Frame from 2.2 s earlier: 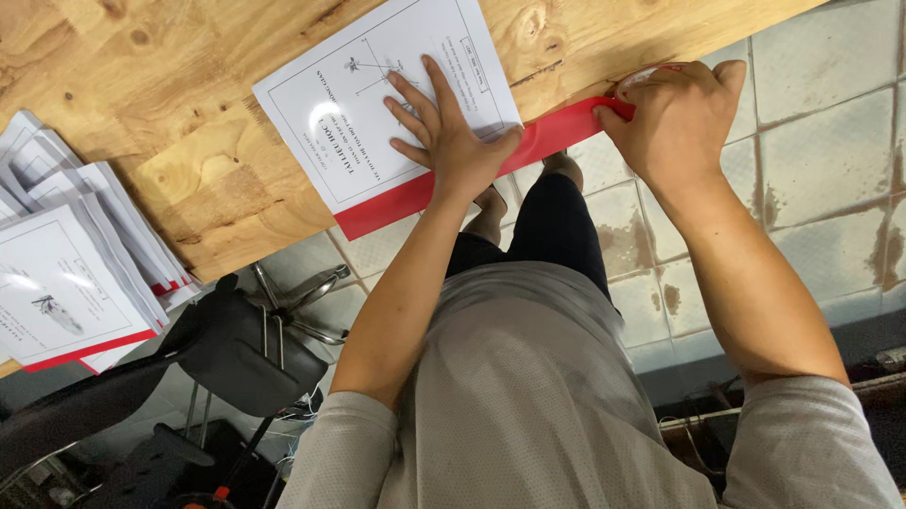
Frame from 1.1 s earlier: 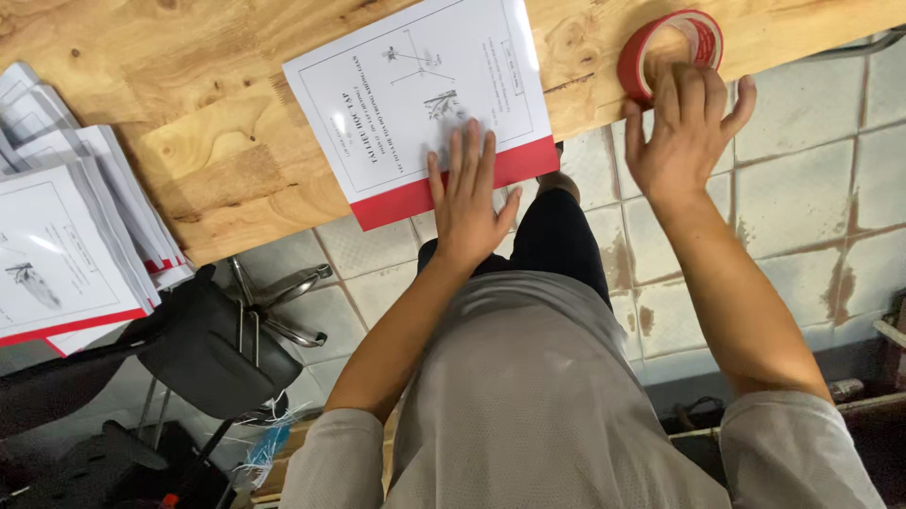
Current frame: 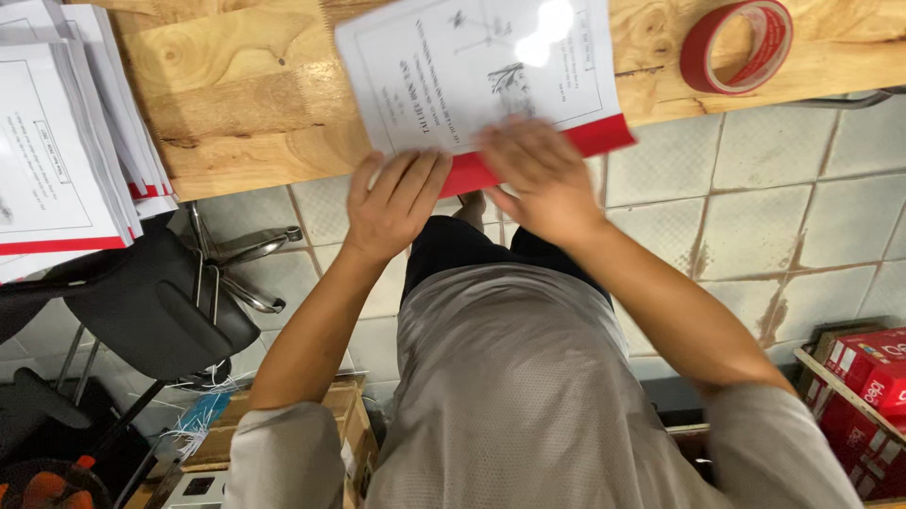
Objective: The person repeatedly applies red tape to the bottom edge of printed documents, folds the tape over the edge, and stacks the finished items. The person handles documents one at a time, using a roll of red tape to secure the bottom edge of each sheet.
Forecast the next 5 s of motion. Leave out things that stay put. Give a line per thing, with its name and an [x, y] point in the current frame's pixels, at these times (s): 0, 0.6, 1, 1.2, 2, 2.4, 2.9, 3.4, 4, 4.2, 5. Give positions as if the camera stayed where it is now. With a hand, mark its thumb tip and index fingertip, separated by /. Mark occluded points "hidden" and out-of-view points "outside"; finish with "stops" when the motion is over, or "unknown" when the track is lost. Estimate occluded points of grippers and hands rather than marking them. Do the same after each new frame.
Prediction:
white printed booklet: [481, 78] [524, 71] [525, 39] [527, 34] [502, 36] [510, 37] [513, 46] [501, 55] [510, 50] [511, 50] [520, 54]
left hand: [429, 171]/[436, 150] [485, 171]/[485, 137] [490, 145]/[482, 144] [491, 140]/[482, 142] [494, 149]/[462, 120] [314, 153]/[268, 140] [489, 146]/[477, 141] [490, 143]/[480, 138] [485, 152]/[461, 140] [450, 170]/[425, 152] [414, 149]/[354, 119]
right hand: [509, 177]/[508, 131] [540, 142]/[542, 144] [501, 169]/[533, 145] [496, 151]/[522, 120] [500, 144]/[504, 135] [506, 140]/[510, 134] [595, 139]/[610, 109] [613, 113]/[623, 92] [654, 138]/[680, 90] [565, 137]/[571, 97] [444, 144]/[462, 132]

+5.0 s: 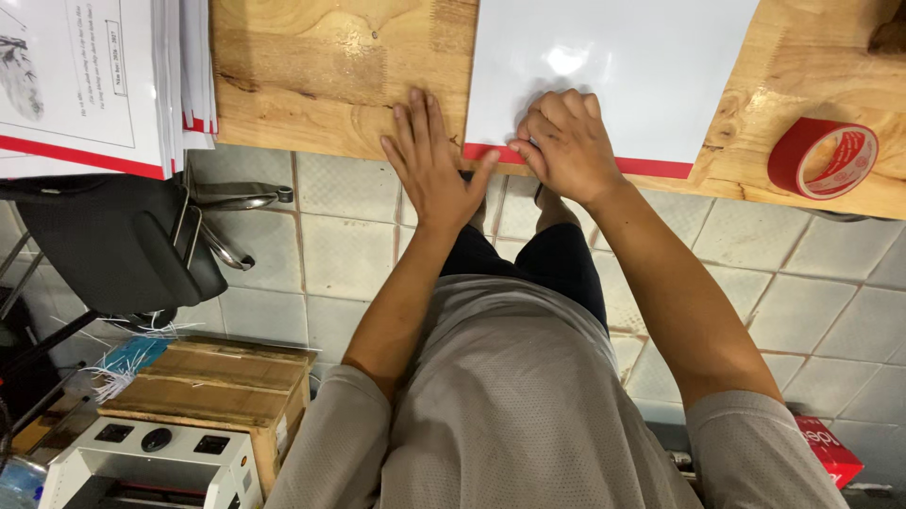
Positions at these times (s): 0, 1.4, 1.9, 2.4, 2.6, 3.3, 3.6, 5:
roll of red tape: [822, 158] [822, 158] [822, 158] [822, 158] [822, 158] [822, 158] [822, 158] [584, 331]
white printed booklet: [602, 73] [443, 82] outside outside outside outside stops
white printed booklet: hidden hidden hidden outside [630, 43] [600, 93] [607, 88] [588, 72]
left hand: [483, 140]/[433, 92] [332, 182]/[332, 180] outside outside outside [512, 196]/[518, 172] [521, 188]/[527, 171] [491, 245]/[502, 241]
right hand: [511, 142]/[531, 135] outside unknown

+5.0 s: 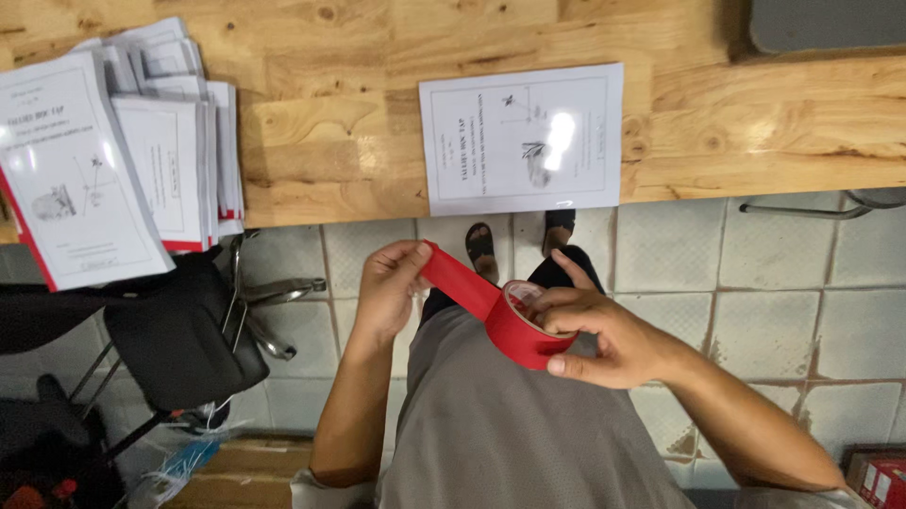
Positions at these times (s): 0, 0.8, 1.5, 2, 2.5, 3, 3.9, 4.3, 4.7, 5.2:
roll of red tape: [529, 324] [679, 243] [697, 197] [684, 196] [679, 190] [681, 181] [685, 178] [702, 177] [721, 168] [721, 179]
white printed booklet: [522, 140] [522, 140] [522, 140] [522, 140] [522, 140] [522, 140] [522, 140] [508, 140] [508, 142] [499, 143]
left hand: [424, 251]/[435, 249] [358, 228]/[365, 227] [420, 209]/[400, 194] [416, 200]/[414, 193] [413, 198]/[416, 195] [417, 197]/[417, 197] [503, 189]/[470, 156] [613, 185]/[564, 109] [618, 185]/[564, 108] [591, 189]/[550, 125]
right hand: [546, 339]/[552, 330] [658, 259]/[674, 246] [668, 217]/[689, 198] [657, 216]/[681, 200] [657, 209]/[675, 195] [656, 200]/[671, 191] [663, 197]/[672, 195] [669, 196]/[681, 198] [670, 189]/[683, 195] [681, 211]/[686, 210]

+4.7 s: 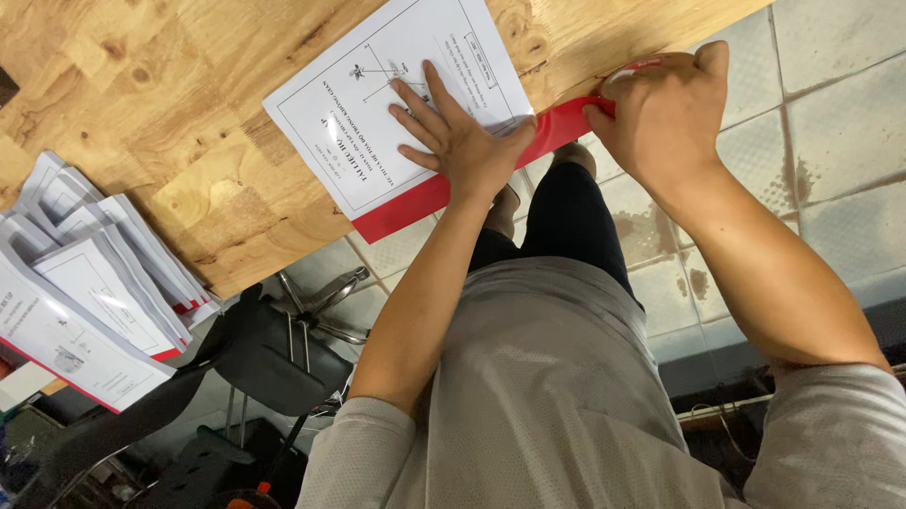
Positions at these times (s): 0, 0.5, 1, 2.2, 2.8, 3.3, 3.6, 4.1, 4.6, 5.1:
roll of red tape: [633, 83] [654, 86] [603, 36] stops
white printed booklet: [402, 116] [391, 124] [405, 118] [365, 114] [404, 117] [386, 106] [387, 108] [379, 112] [377, 107] [383, 103]
left hand: [534, 128]/[420, 69] [498, 152]/[410, 102] [389, 256]/[353, 226] [333, 336]/[287, 332] [385, 228]/[378, 217] [372, 216]/[374, 219] [377, 215]/[377, 218] [378, 218]/[365, 208] [336, 239]/[244, 254] [383, 227]/[348, 200]
right hand: [593, 118]/[613, 119] [627, 130]/[635, 126] [492, 216]/[458, 165] [369, 220]/[377, 220] [440, 197]/[454, 209] [403, 217]/[407, 181] [519, 151]/[539, 130] [387, 213]/[395, 196] [388, 209]/[397, 200] [421, 219]/[400, 182]

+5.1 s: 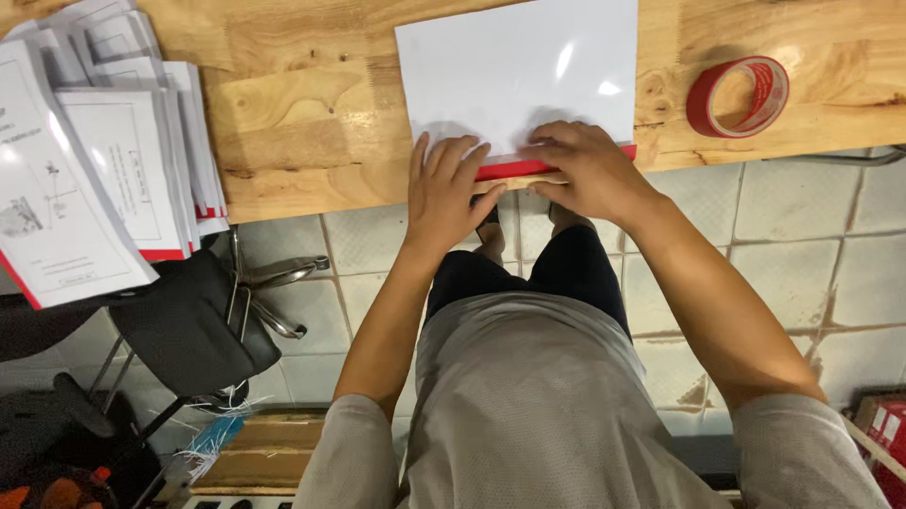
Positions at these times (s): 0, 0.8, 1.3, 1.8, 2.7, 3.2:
white printed booklet: [518, 88] [562, 63] [558, 68] [528, 73] [413, 116] [420, 107]
left hand: [493, 189]/[475, 150] [522, 167]/[511, 165] [519, 167]/[509, 166] [510, 181]/[495, 166] [419, 172]/[379, 143] [405, 171]/[379, 143]
right hand: [541, 191]/[538, 151] [622, 159]/[629, 149] [594, 167]/[602, 135] [655, 190]/[665, 153] [443, 182]/[459, 165] [427, 211]/[423, 171]

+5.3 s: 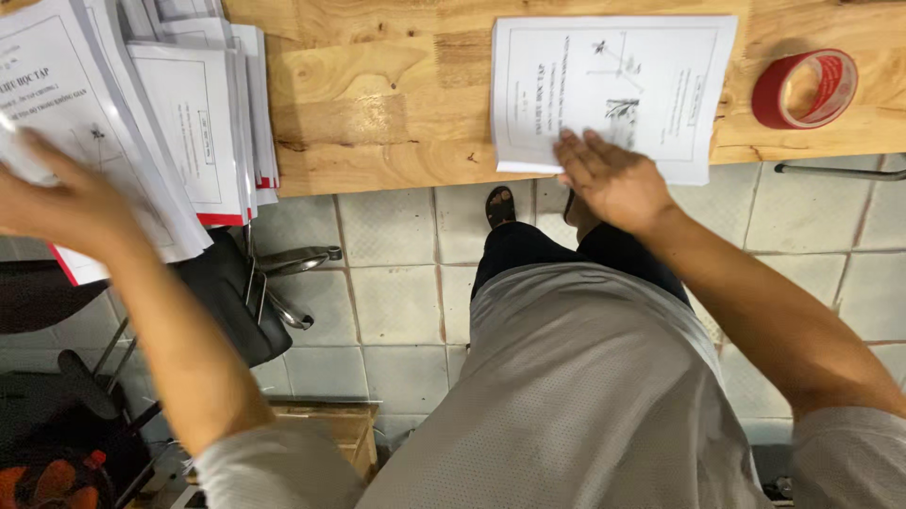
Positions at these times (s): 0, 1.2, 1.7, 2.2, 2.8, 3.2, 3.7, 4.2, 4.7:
roll of red tape: [804, 89] [804, 89] [698, 195] [657, 227] [675, 231] [714, 281] [756, 185] [764, 164] [791, 164]
white printed booklet: [74, 134] [142, 118] stops
white printed booklet: [609, 96] [592, 93] [589, 82] stops
left hand: [49, 145]/outside [551, 180]/[554, 161] [739, 212]/[754, 150] [596, 180]/[584, 155] [604, 193]/[609, 192] [489, 200]/[495, 197] [421, 178]/[424, 177] [477, 180]/[473, 179] [494, 163]/[482, 151]
right hand: [565, 173]/[563, 142] [768, 136]/[796, 107] [737, 246]/[749, 229] [694, 266]/[693, 252] [716, 264]/[714, 256] [815, 297]/[790, 289] [756, 190]/[772, 176] [752, 174]/[770, 150] [745, 159]/[765, 144]

